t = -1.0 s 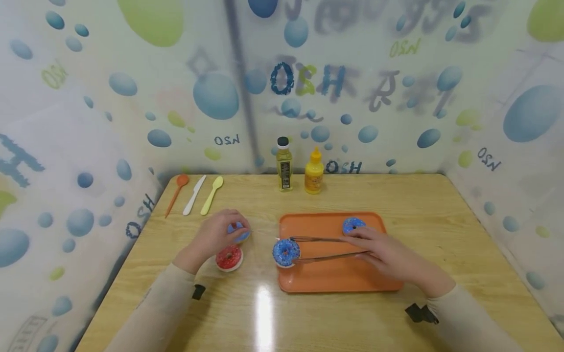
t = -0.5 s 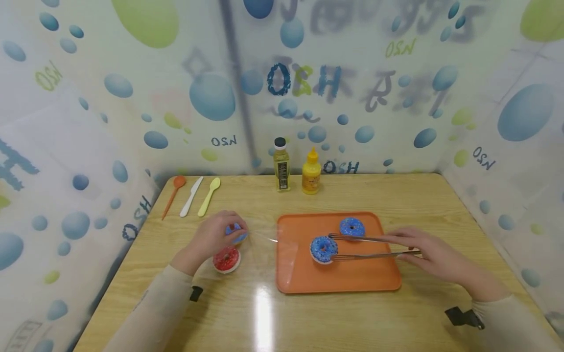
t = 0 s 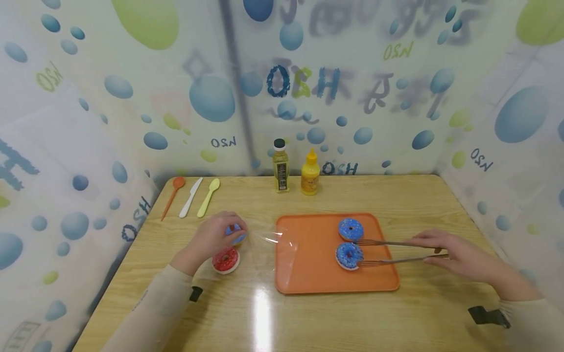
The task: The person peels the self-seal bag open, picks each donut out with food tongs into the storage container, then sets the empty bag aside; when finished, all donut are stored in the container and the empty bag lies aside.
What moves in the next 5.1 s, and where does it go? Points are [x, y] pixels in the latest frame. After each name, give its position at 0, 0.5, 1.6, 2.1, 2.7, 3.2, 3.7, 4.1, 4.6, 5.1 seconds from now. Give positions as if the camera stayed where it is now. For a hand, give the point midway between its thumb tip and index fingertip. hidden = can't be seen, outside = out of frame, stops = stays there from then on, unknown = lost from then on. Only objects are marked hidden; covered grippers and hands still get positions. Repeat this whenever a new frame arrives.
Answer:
metal food tongs: [398, 252] [402, 254] [332, 256] [314, 252] [284, 242] [273, 241] [273, 240] [284, 242] [315, 244] [343, 239]
light blue frosted donut: [234, 233] [234, 233] [234, 233] [234, 233] [234, 233] [234, 233] [234, 232] [240, 236] [266, 238] [294, 230]
right hand: [409, 252] [414, 254] [339, 258] [317, 251] [290, 245] [277, 243] [278, 242] [290, 244] [320, 248] [350, 242]

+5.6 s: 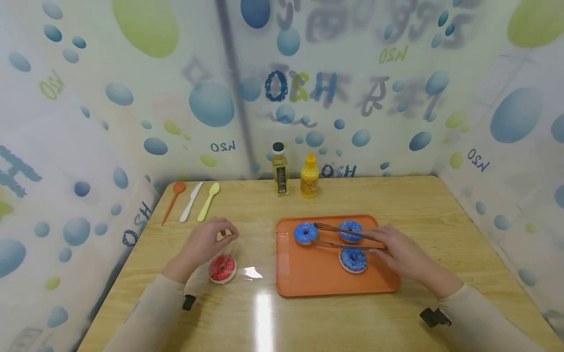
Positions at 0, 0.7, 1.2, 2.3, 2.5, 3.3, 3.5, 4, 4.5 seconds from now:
metal food tongs: [354, 241] [356, 238] [328, 247] [273, 257] [270, 258] [284, 256] [299, 258] [338, 256] [357, 262]
red frosted donut: [222, 269] [222, 269] [222, 269] [222, 269] [222, 269] [235, 264] [249, 263] [283, 255] [304, 261]
left hand: [232, 238] [232, 237] [233, 236] [234, 236] [235, 237] [234, 241] [233, 242] [226, 245] [218, 250]
right hand: [359, 243] [362, 240] [334, 249] [279, 255] [275, 256] [292, 255] [306, 256] [346, 259] [364, 262]

